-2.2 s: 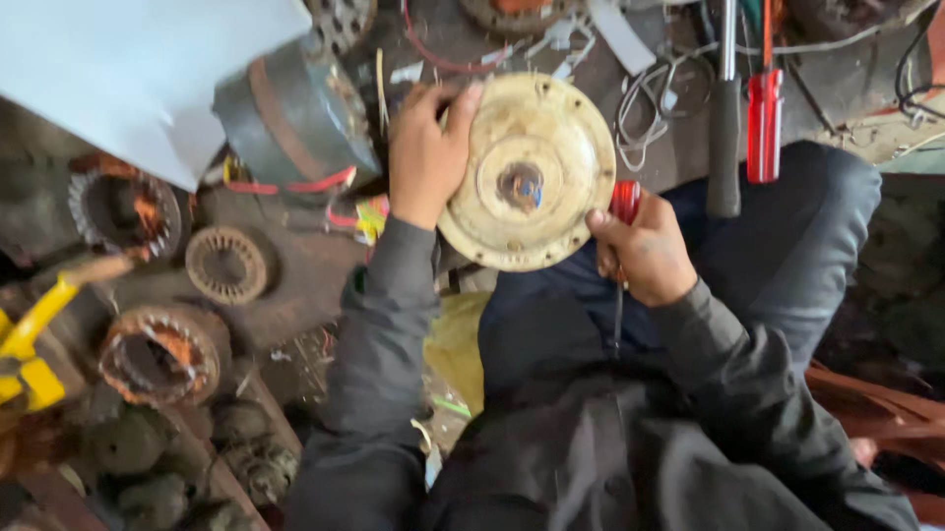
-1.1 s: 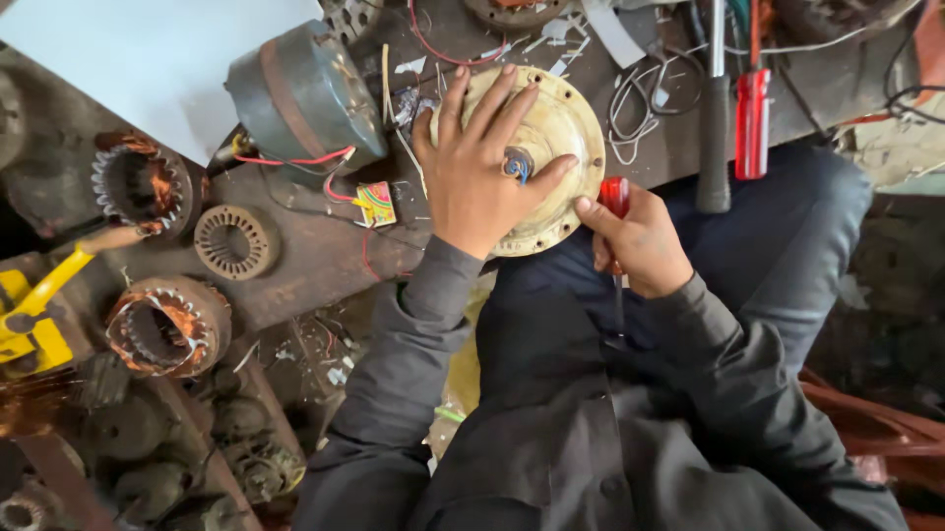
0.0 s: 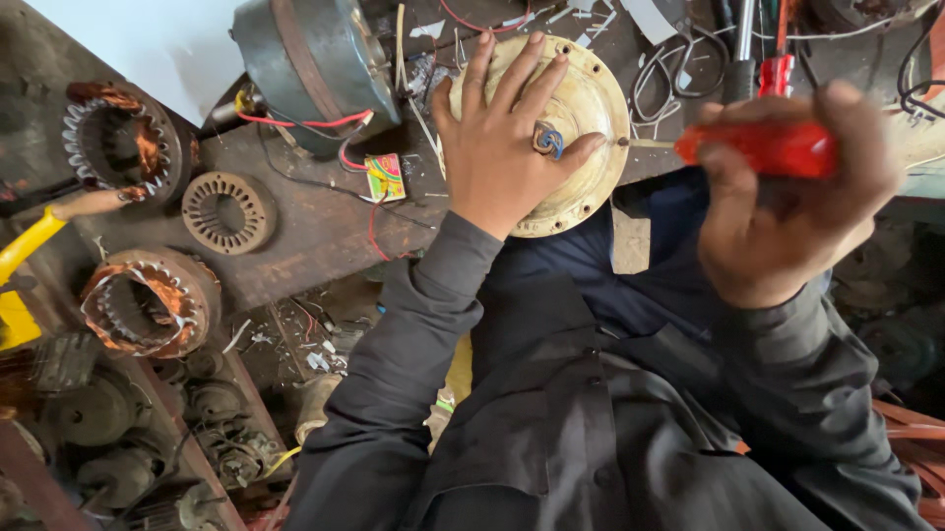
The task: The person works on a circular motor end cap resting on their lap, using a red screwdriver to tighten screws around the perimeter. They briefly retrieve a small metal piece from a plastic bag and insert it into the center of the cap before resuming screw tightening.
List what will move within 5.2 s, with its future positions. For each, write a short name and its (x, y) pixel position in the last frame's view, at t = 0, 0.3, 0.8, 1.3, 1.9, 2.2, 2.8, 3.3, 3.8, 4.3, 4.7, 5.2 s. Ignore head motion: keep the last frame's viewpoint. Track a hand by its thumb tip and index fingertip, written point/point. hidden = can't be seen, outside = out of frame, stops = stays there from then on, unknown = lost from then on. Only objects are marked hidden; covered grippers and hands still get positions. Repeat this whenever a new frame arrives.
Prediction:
red-handled screwdriver: (738, 148) (718, 151) (714, 126) (713, 134) (719, 123) (708, 136) (711, 113) (701, 116) (711, 113) (683, 121) (698, 123) (700, 100)
right hand: (730, 137)/(832, 112) (677, 145)/(798, 106) (693, 139)/(793, 54) (690, 161)/(798, 69) (703, 141)/(824, 49) (680, 144)/(760, 64) (681, 121)/(776, 12) (689, 138)/(720, 33) (691, 155)/(760, 72) (663, 135)/(718, 53) (699, 121)/(717, 50) (762, 141)/(779, 79)

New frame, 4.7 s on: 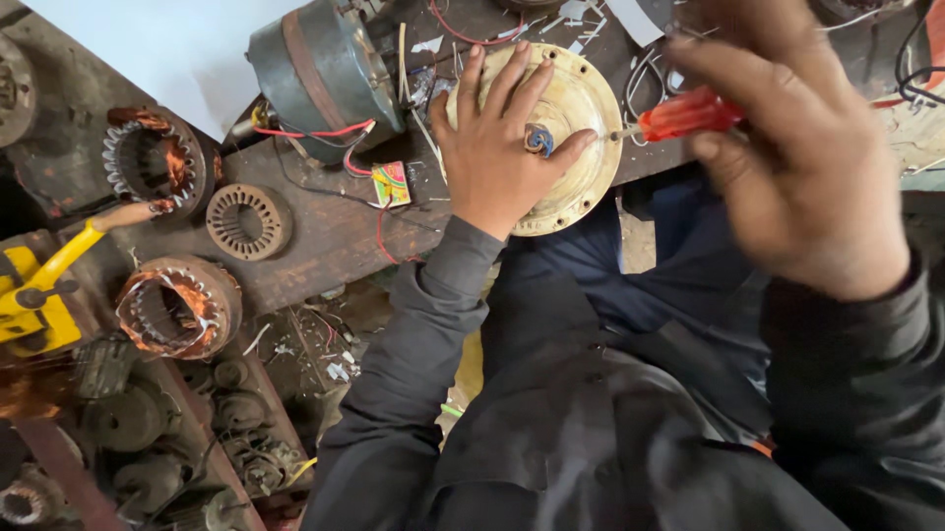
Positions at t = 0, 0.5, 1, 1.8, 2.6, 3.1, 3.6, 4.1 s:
cream round motor end cap: (532, 139) (528, 138) (527, 146) (532, 134) (531, 133) (549, 128) stops
red-handled screwdriver: (682, 117) (689, 98) (820, 122) (636, 126) stops
hammer with black grip: (700, 44) (700, 44) (700, 44) (757, 37) outside outside outside outside
large red-handled screwdriver with orange shaft: (701, 52) (701, 52) (701, 52) outside hidden hidden outside outside
left hand: (586, 133)/(545, 68) (587, 133)/(546, 67) (575, 132)/(519, 71) (550, 135)/(555, 104) (557, 131)/(558, 103) outside outside outside
right hand: (672, 112)/(678, 44) (738, 128)/(743, 68) (796, 159)/(871, 138) (711, 72)/(795, 11) outside outside outside outside

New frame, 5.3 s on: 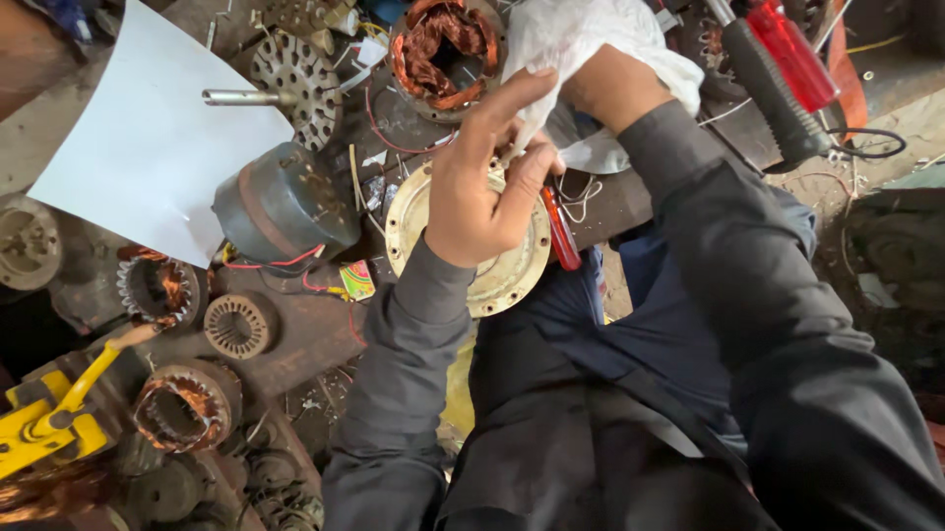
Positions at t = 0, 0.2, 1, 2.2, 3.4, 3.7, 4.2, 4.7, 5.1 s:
white plastic bag: (591, 66) (592, 81) (556, 147) (591, 82) (581, 77) (581, 77) (581, 77) (581, 77) (571, 107)
handful of small dark screws: hidden hidden hidden hidden (585, 58) (577, 106) (584, 154) (595, 130) hidden
left hand: (542, 145)/(532, 92) (545, 149)/(535, 96) (466, 190)/(409, 137) (579, 166)/(558, 91) (560, 26)/(532, 33) (567, 142)/(542, 100) (582, 166)/(571, 151) (599, 137)/(577, 136) (522, 196)/(506, 195)
right hand: (555, 68)/(545, 48) (566, 79)/(557, 69) (585, 185)/(592, 163) (534, 82)/(535, 75) (647, 17)/(578, 23) (688, 63)/(574, 59) (692, 121)/(579, 93) (677, 122)/(583, 97) (615, 123)/(601, 91)

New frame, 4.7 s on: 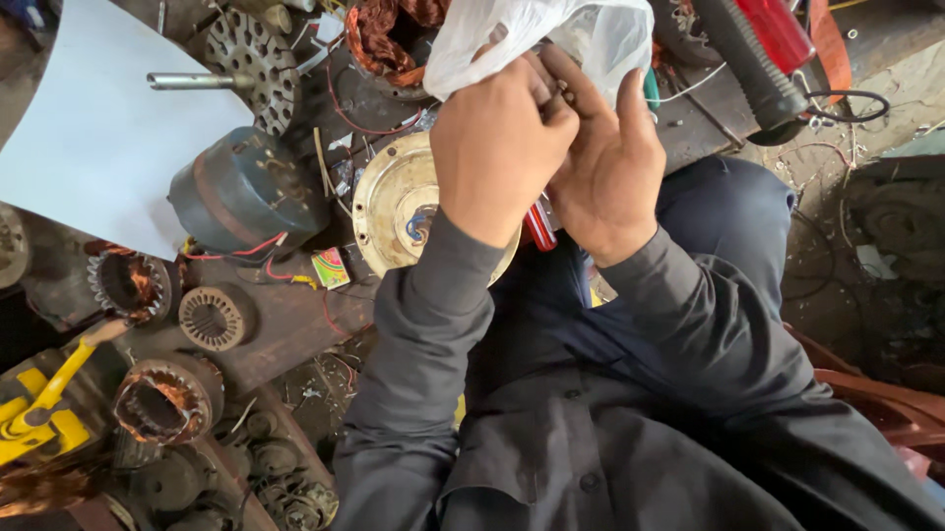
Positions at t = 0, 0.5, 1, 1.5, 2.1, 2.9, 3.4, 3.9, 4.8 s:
white plastic bag: (543, 38) (533, 70) (556, 70) (518, 68) (519, 144) hidden hidden (474, 177) (474, 177)
small dark screw: hidden hidden hidden hidden (568, 250) (493, 222) (504, 215) (490, 237) (500, 282)
left hand: (562, 101)/(539, 101) (477, 168)/(460, 167) (474, 124)/(464, 54) (483, 121)/(456, 58) (453, 285)/(450, 245) (487, 236)/(489, 215) (500, 233)/(495, 208) (487, 254)/(483, 229) (490, 293)/(497, 263)
right hand: (642, 80)/(545, 59) (583, 86)/(567, 52) (537, 28)/(538, 21) unknown

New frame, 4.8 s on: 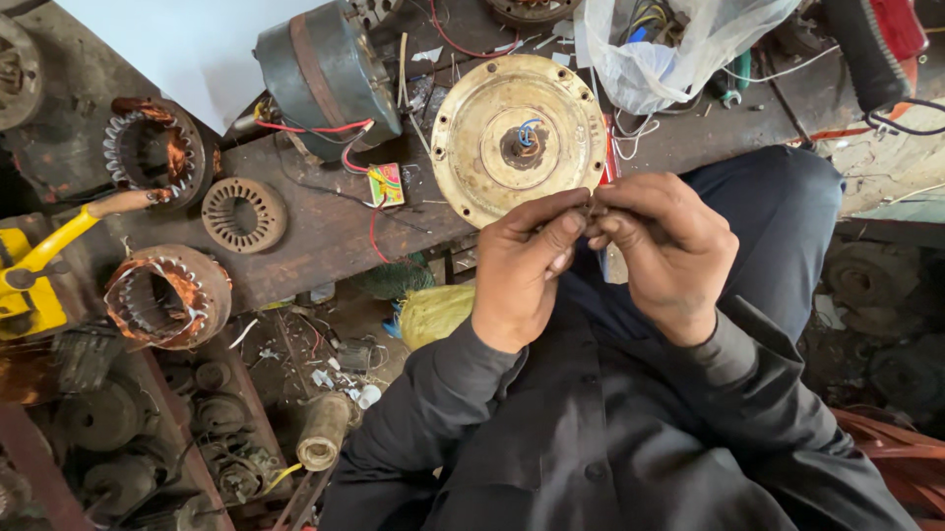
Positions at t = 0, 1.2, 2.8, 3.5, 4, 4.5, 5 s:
small dark screw: (589, 209) (587, 220) (577, 195) (563, 241) (570, 327) (577, 317) (645, 194)
left hand: (571, 221)/(580, 195) (573, 222)/(587, 206) (551, 199)/(565, 185) (546, 252)/(554, 237) (558, 327)/(559, 318) (571, 315)/(566, 305) (507, 220)/(507, 201)
right hand: (609, 209)/(606, 197) (600, 228)/(603, 207) unknown

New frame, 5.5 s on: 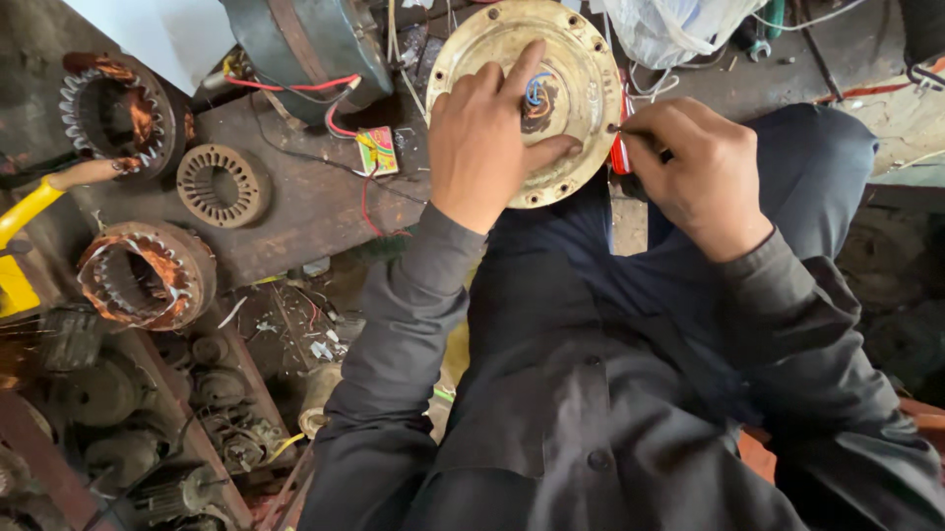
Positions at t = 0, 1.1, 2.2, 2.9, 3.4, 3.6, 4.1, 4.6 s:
cream round motor end cap: (524, 105) (522, 106) (530, 108) stops
left hand: (571, 149)/(537, 41) (573, 154)/(538, 32) (581, 156)/(544, 32) (585, 157)/(558, 37) (589, 156)/(559, 38) (585, 155)/(552, 36) (586, 152)/(551, 31) (593, 123)/(514, 31)
right hand: (624, 135)/(629, 121) (610, 136)/(613, 124) (605, 138)/(639, 135) (625, 148)/(643, 130) (626, 141)/(638, 124) (615, 136)/(640, 126) (616, 134)/(646, 137) (633, 122)/(670, 143)

